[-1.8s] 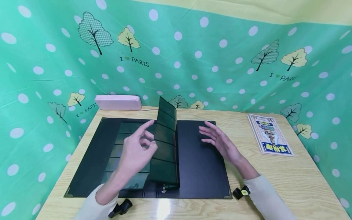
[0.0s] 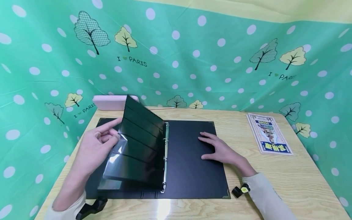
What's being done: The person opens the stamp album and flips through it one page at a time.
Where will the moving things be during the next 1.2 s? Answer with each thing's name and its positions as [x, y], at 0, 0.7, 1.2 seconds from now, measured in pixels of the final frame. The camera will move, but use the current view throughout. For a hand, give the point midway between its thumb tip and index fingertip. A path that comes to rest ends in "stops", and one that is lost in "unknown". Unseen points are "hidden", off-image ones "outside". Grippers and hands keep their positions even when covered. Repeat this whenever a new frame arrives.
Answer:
black stamp album page: [136, 147] [129, 149] [132, 154]
left hand: [117, 127] [102, 135] [104, 146]

